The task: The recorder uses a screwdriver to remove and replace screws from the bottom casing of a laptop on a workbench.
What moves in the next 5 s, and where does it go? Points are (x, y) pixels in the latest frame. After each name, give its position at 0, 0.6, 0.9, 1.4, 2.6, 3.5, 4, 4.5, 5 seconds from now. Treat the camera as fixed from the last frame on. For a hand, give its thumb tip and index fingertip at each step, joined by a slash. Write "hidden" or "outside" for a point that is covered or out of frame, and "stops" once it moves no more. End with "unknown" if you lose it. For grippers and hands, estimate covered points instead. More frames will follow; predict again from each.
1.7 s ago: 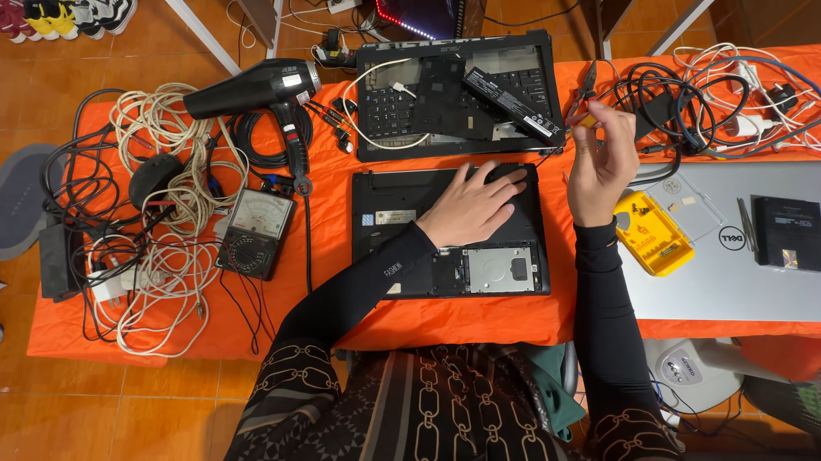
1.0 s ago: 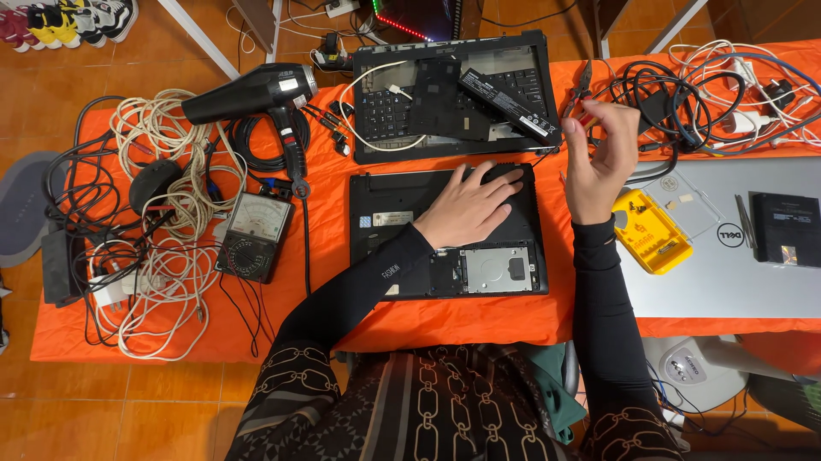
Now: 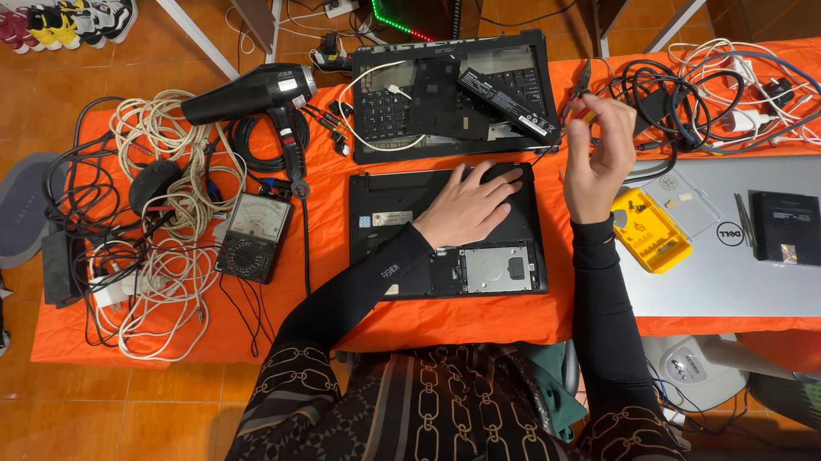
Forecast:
right hand: (569, 117)/(582, 101) (580, 121)/(581, 99) (566, 119)/(581, 107) (565, 120)/(581, 108) (575, 120)/(583, 103) (569, 120)/(584, 108) (566, 127)/(579, 114) (572, 124)/(580, 105) (584, 122)/(589, 110)

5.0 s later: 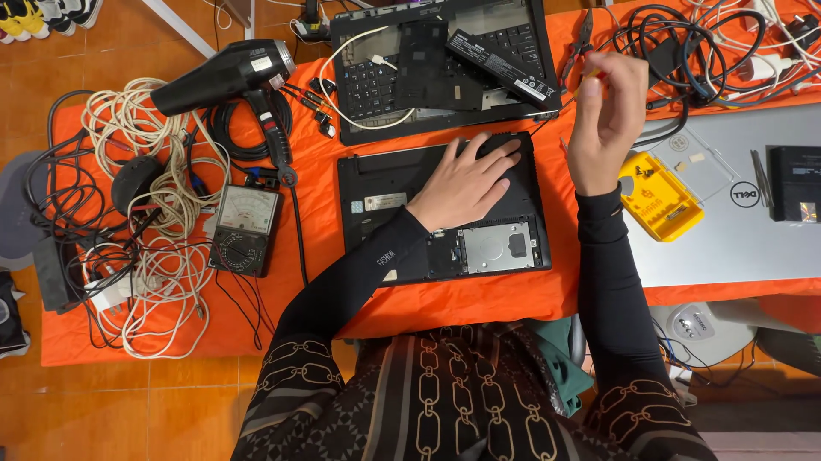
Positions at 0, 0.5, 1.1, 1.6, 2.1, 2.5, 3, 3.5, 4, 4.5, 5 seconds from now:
right hand: (587, 78)/(591, 63) (584, 77)/(585, 54) (569, 78)/(586, 59) (567, 78)/(583, 62) (568, 77)/(578, 60) (573, 79)/(582, 55) (572, 81)/(593, 51) (571, 87)/(583, 65) (580, 85)/(594, 60) (579, 92)/(589, 89) (573, 90)/(580, 90)

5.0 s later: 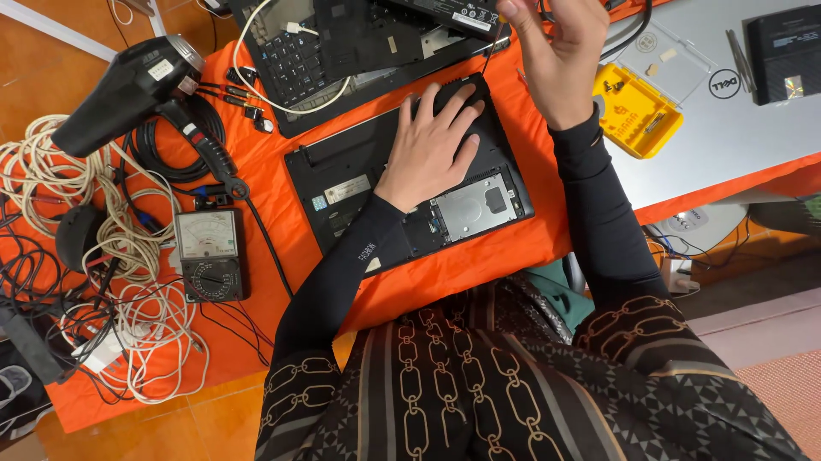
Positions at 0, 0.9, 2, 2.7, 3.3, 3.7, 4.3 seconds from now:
red and yellow screwdriver: (502, 17) (508, 10) (524, 4) (522, 7) (507, 8) (495, 17) hidden
right hand: (508, 1)/outside (514, 9)/(521, 3) outside outside outside (495, 12)/outside outside

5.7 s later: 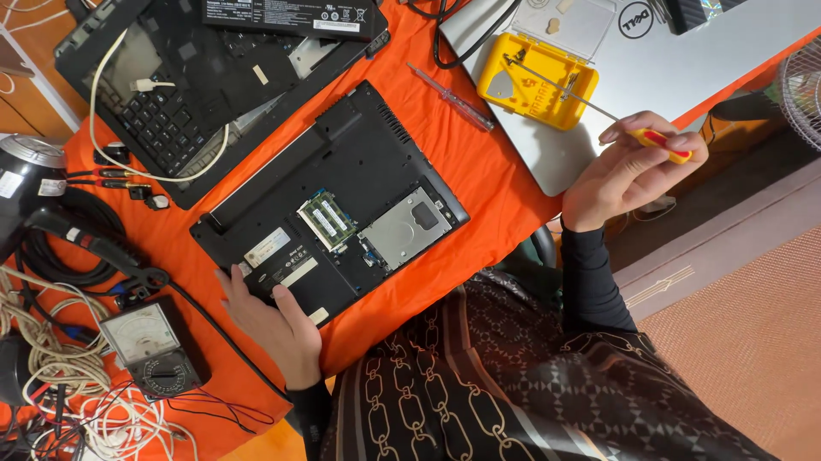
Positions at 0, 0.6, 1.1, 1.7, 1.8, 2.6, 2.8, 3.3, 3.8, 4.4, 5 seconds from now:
red and yellow screwdriver: (616, 120) (622, 117) (623, 121) (623, 116) (613, 100) (702, 64) (693, 9) outside outside outside outside
left hand: (278, 287)/(232, 268) (277, 291)/(240, 268) (281, 291)/(239, 268) (211, 242)/(189, 233) (176, 218)/(166, 209) (206, 222)/(192, 203) (206, 221)/(192, 203) (210, 224)/(193, 203) stops
right hand: (661, 149)/(666, 138) (665, 144)/(668, 135) (667, 150)/(669, 139) (672, 140)/(666, 123) (664, 128)/(661, 108) (782, 71)/(788, 47) outside outside outside outside outside

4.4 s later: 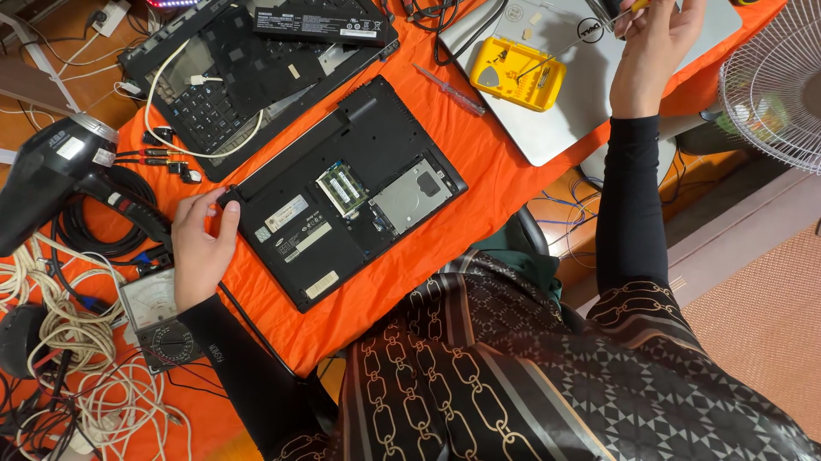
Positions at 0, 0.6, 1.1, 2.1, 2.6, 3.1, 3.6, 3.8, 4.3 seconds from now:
red and yellow screwdriver: (616, 18) (621, 17) (619, 11) (616, 16) (613, 18) (614, 23) (617, 19) (619, 17) (595, 162)
right hand: outside outside outside outside outside outside outside outside (582, 137)/(592, 146)

